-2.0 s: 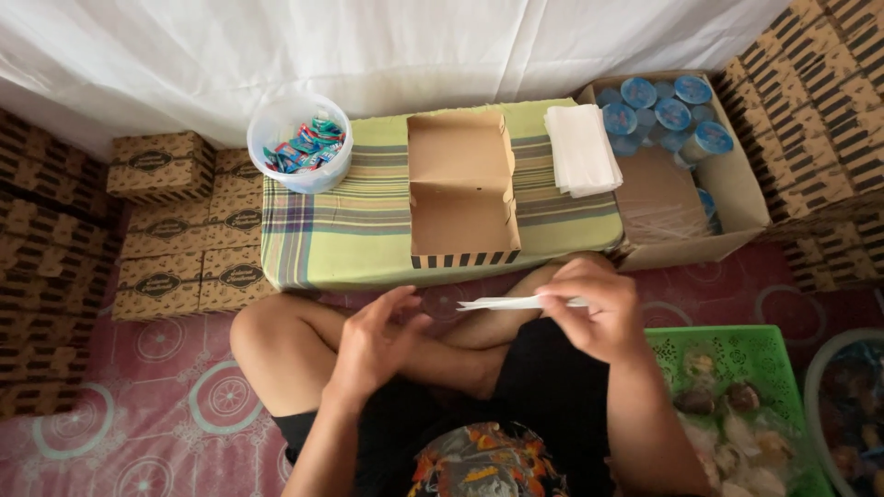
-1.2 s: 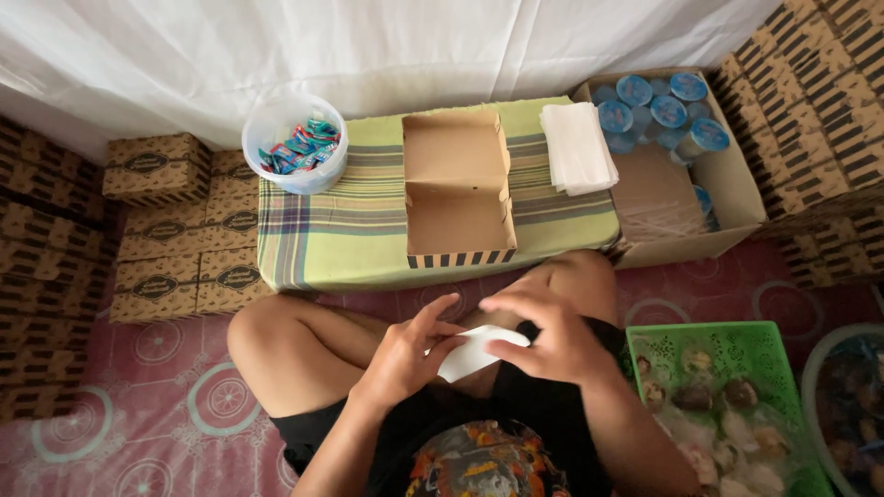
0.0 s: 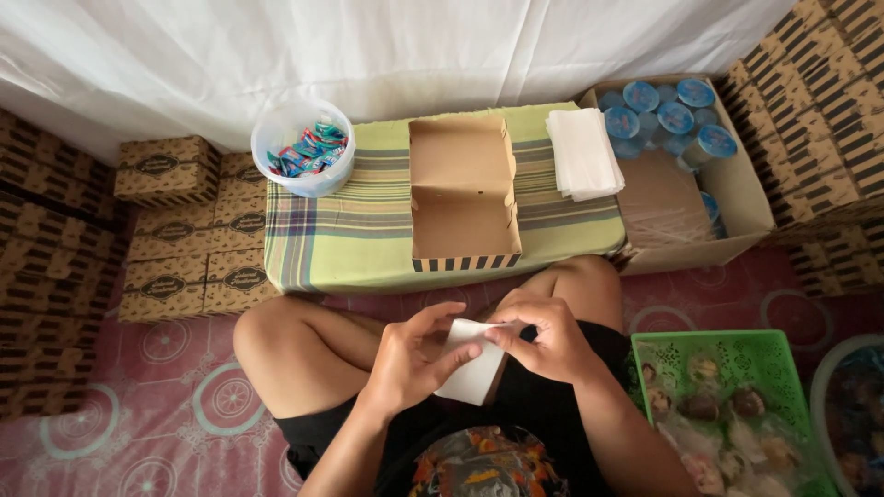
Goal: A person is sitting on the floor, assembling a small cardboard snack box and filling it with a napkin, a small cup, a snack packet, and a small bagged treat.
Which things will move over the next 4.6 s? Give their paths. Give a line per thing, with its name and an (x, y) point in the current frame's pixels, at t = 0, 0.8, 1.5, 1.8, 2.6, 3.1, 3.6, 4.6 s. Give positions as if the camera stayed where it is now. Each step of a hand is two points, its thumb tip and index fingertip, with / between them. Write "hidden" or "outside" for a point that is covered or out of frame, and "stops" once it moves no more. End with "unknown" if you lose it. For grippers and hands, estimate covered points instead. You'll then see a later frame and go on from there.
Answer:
white paper napkin: (472, 362) (480, 351) (451, 327) (462, 324) (483, 270) (474, 242) (452, 226) (455, 210)
left hand: (475, 348)/(463, 308) (470, 327)/(474, 314) (445, 304)/(439, 276) (464, 328)/(437, 271) (462, 292)/(466, 255) (460, 252)/(460, 232) (451, 198)/(454, 188) (436, 209)/(443, 172)
right hand: (488, 339)/(489, 332) (476, 340)/(486, 343) (496, 348)/(503, 344) (479, 322)/(483, 319) (536, 251)/(530, 231) (503, 263)/(522, 235) (501, 243)/(517, 210) (444, 271)/(466, 248)

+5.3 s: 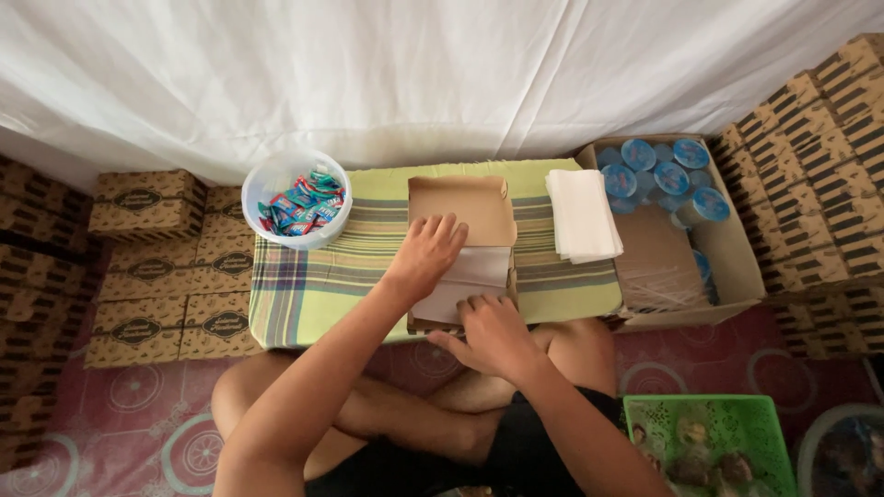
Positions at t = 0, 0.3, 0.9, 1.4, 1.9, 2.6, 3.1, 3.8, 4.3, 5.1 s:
left hand: (433, 263)/(458, 230) (428, 260)/(453, 227) (433, 246)/(445, 226) (431, 239)/(445, 221) (476, 272)/(487, 221) (442, 235)/(457, 212) (450, 339)/(417, 291) (428, 341)/(428, 323) (446, 344)/(401, 313) (428, 336)/(400, 313)
right hand: (431, 337)/(462, 310) (427, 326)/(460, 298) (430, 309)/(466, 281) (420, 348)/(456, 324) (422, 352)/(455, 319) (426, 354)/(458, 323) (441, 363)/(464, 329) (439, 377)/(462, 328) (443, 364)/(454, 312) (670, 236)/(701, 199)

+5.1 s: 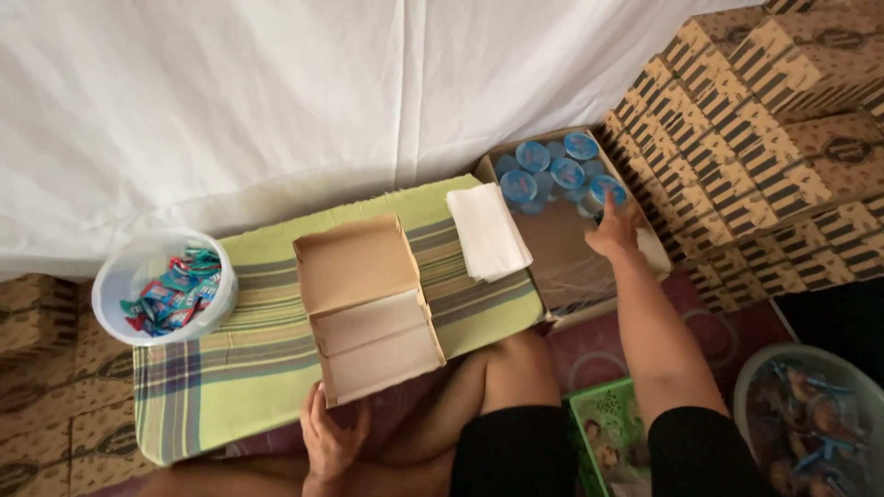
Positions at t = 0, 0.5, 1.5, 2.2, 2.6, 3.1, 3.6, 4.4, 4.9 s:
clear water cup with blue lid: (602, 196) (600, 216) (410, 417) (357, 372) (352, 376) (350, 377) (357, 364) stops
left hand: (361, 398)/(320, 386) (363, 400)/(324, 383) (418, 415)/(440, 392) (368, 430)/(297, 380) (378, 417)/(326, 369) (379, 409)/(325, 365) (385, 411)/(324, 375) (371, 402)/(317, 380) (370, 403)/(318, 381)
right hand: (590, 231)/(611, 190) (588, 225)/(618, 215) (468, 412)/(413, 363) (375, 408)/(359, 323) (355, 398)/(355, 330) (333, 348)/(334, 347) (453, 317)/(448, 307) (585, 262)/(566, 246) (569, 249)/(560, 234)

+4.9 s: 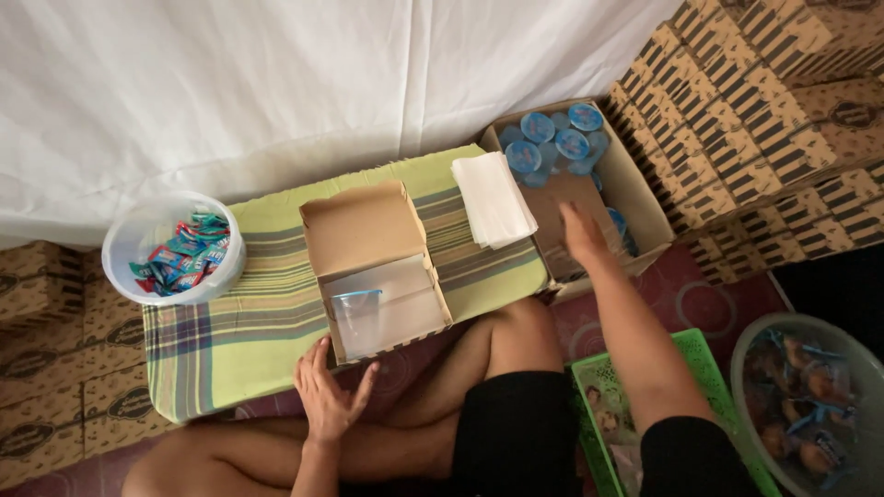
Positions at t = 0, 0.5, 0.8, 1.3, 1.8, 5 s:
thin clear straw: hidden (576, 201) (528, 233) (399, 272) (369, 286) hidden
left hand: (374, 362)/(323, 339) (373, 365)/(321, 340) (375, 364)/(326, 340) (386, 366)/(331, 338) (385, 364)/(332, 337) (462, 455)/(448, 413)
right hand: (564, 217)/(555, 202) (577, 207)/(584, 170) (569, 196)/(569, 185) (423, 264)/(420, 259) (393, 279)/(385, 280) (772, 365)/(765, 359)

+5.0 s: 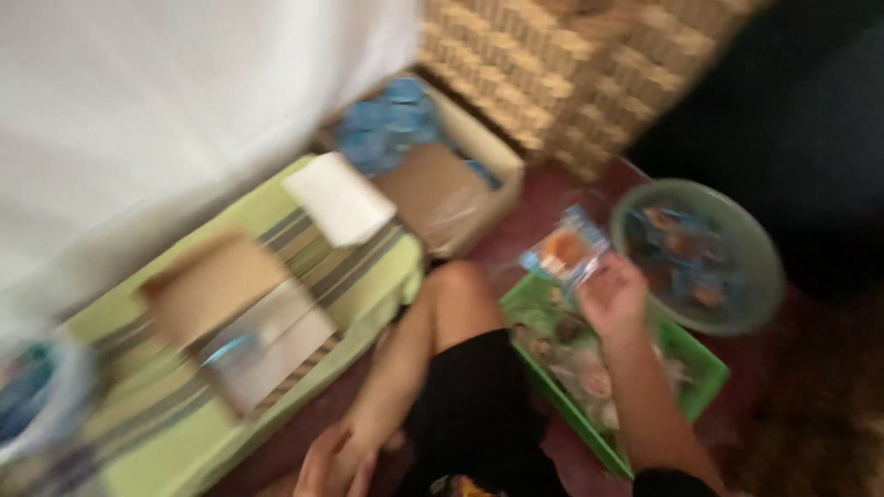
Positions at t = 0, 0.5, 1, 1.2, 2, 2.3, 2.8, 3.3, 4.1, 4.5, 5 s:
Susu Vanila snack packet: (565, 253) (305, 459) (290, 476) (282, 488) outside (276, 489) outside (289, 473) (253, 464) outside outside
left hand: (367, 463)/(339, 431) (305, 488)/(273, 460) outside outside/(243, 485) outside outside outside outside/(242, 483) outside outside outside
right hand: (609, 259)/(601, 257) (352, 417)/(336, 397) (315, 458)/(301, 446) (315, 451)/(306, 431) (303, 459)/(292, 443) (318, 443)/(312, 429) outside/(279, 495) (306, 408)/(300, 406) (319, 459)/(302, 402) outside/(277, 432) (267, 496)/(275, 492)

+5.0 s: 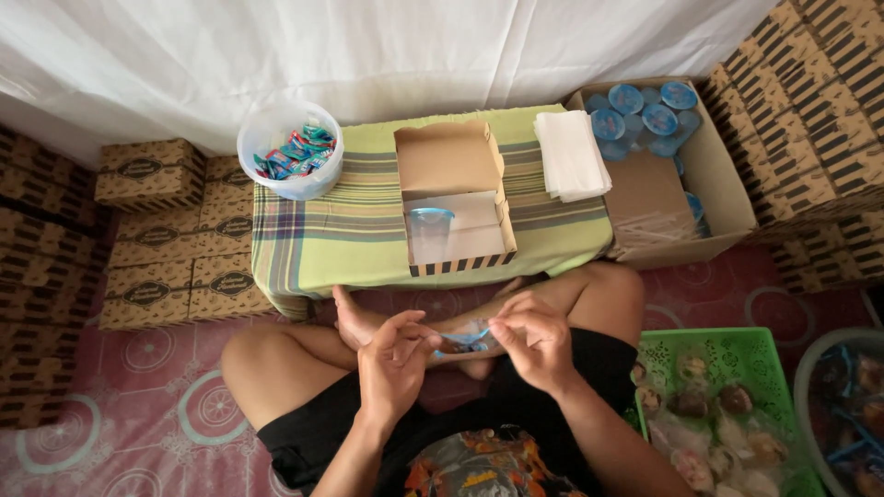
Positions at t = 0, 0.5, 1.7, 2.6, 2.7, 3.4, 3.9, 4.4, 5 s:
Susu Vanila snack packet: (463, 341) (461, 343) (434, 318) (460, 318) (473, 330) (451, 341) (445, 348) (459, 354) (456, 344)
left hand: (434, 345)/(425, 316) (425, 345)/(411, 311) (437, 332)/(444, 322) (441, 377)/(435, 318) (438, 379)/(442, 325) (416, 344)/(397, 310) (402, 338)/(380, 312) (433, 360)/(419, 321) (419, 345)/(418, 340)
right hand: (488, 331)/(492, 333) (490, 325)/(492, 325) (490, 324)/(488, 297) (508, 332)/(497, 293) (507, 327)/(493, 303) (492, 334)/(490, 307) (492, 329)/(503, 306) (479, 343)/(472, 331) (491, 337)/(491, 339)

